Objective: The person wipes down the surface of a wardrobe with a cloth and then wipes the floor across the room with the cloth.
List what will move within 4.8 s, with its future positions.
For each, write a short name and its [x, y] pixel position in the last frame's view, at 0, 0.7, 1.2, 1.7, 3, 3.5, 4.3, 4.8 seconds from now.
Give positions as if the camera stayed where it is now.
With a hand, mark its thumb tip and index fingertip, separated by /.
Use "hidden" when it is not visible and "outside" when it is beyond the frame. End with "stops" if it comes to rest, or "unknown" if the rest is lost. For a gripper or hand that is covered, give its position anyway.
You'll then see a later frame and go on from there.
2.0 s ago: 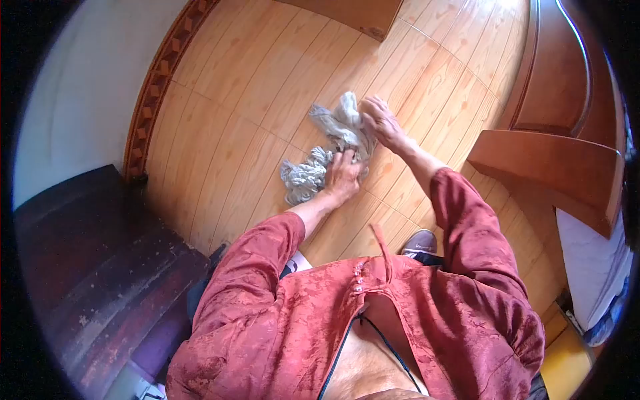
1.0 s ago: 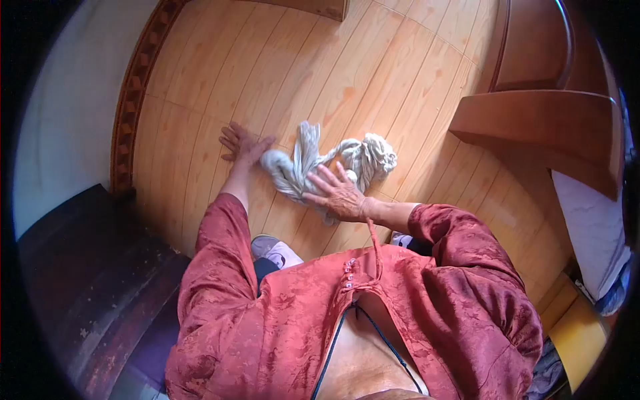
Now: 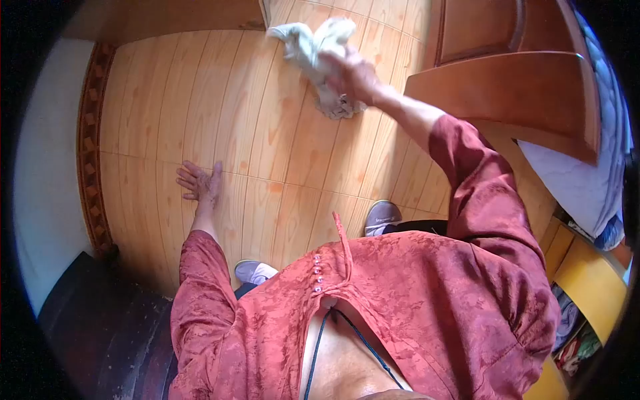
pale gray cleaning cloth: [322, 60] [370, 58] outside [334, 100] [330, 20] [301, 60] [296, 36] [350, 91]
right hand: [330, 80]/[321, 57] [379, 65]/[382, 50] outside [364, 160]/[344, 150] [336, 20]/[325, 7] [307, 79]/[291, 65] [308, 63]/[297, 52] [375, 84]/[373, 74]

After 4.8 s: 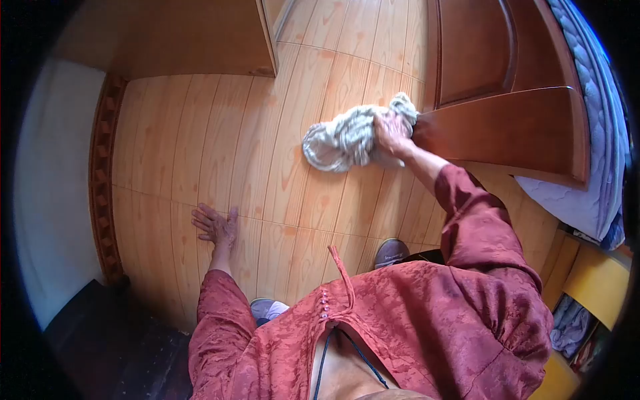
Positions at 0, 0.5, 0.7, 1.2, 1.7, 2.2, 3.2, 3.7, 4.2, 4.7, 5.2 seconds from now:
pale gray cleaning cloth: [356, 137] [369, 58] [364, 93] [366, 86] [368, 86] [341, 138] [325, 148] [354, 116] [339, 169] [322, 75] [328, 165]
right hand: [380, 129]/[377, 119] [391, 51]/[389, 40] [359, 120]/[355, 111] [374, 85]/[374, 79] [373, 129]/[367, 107] [333, 204]/[320, 194] [305, 179]/[300, 138] [356, 125]/[338, 112] [343, 193]/[325, 187] [319, 80]/[306, 70] [334, 194]/[313, 181]

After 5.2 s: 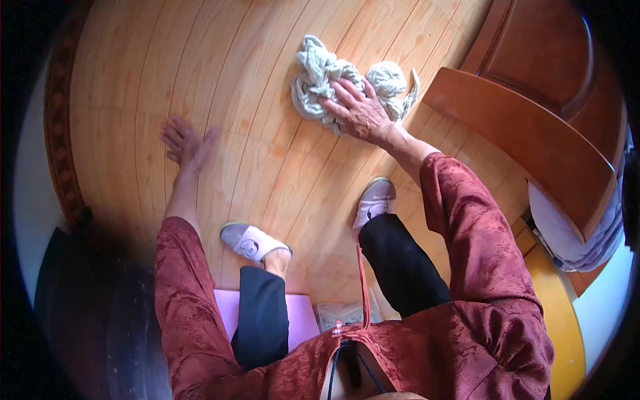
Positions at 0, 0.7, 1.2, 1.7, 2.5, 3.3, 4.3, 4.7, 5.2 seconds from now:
pale gray cleaning cloth: [345, 88] [443, 258] [518, 314] [588, 235] [460, 22] [412, 49] [421, 11] hidden outside
left hand: [215, 129]/[174, 120] [303, 345]/[285, 327] outside unknown
right hand: [342, 121]/[323, 101] [459, 256]/[452, 239] [539, 292]/[536, 282] [591, 236]/[590, 214] [489, 48]/[477, 40] [425, 43]/[427, 64] [417, 1]/[430, 27] unknown

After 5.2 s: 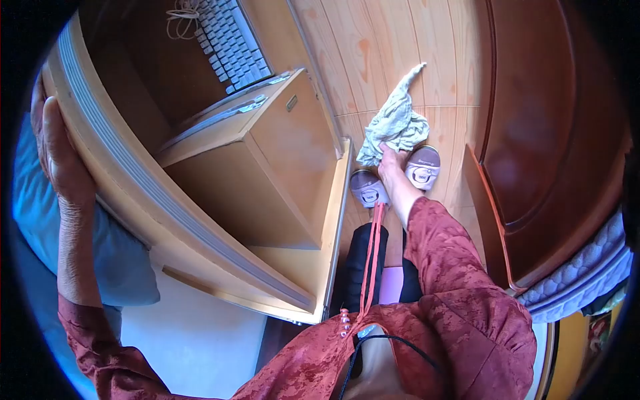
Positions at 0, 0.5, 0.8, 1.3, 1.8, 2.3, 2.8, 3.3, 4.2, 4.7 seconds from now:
pale gray cleaning cloth: [394, 125] [352, 42] [367, 19] [389, 97] outside [445, 137] [419, 43] outside outside outside
right hand: [380, 140]/[393, 140] [330, 37]/[332, 31] [396, 30]/[381, 20] [373, 100]/[368, 96] [409, 18]/[388, 9] [471, 143]/[448, 134] [464, 56]/[432, 50] outside outside outside

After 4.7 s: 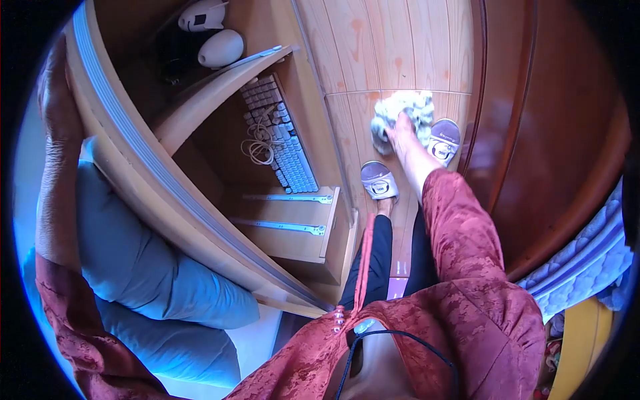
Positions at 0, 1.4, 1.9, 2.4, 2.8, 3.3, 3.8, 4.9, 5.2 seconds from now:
pale gray cleaning cloth: [403, 117] [358, 63] [368, 12] [370, 57] outside [438, 68] outside outside outside
right hand: [400, 110]/[396, 106] [349, 51]/[350, 51] [401, 30]/[380, 25] [362, 50]/[356, 46] outside [457, 66]/[460, 73] outside [499, 9]/[472, 2] outside

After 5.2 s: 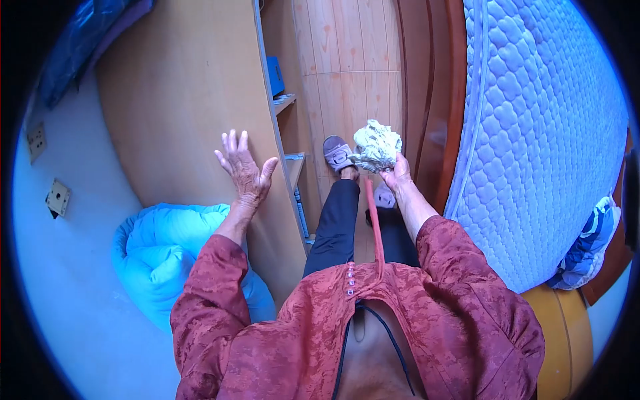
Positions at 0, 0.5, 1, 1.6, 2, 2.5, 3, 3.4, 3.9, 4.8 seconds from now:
pale gray cleaning cloth: [376, 147] [372, 106] [373, 106] [361, 4] [358, 103] [335, 29] [340, 76] [323, 115] outside [324, 23]
left hand: [277, 159]/[242, 132] outside outside outside outside outside outside outside outside outside
right hand: [393, 149]/[384, 144] [389, 113]/[382, 109] [382, 107]/[380, 108] outside [373, 110]/[363, 111] [343, 21]/[338, 17] [354, 84]/[343, 87] [320, 109]/[315, 106] outside [318, 22]/[315, 20]

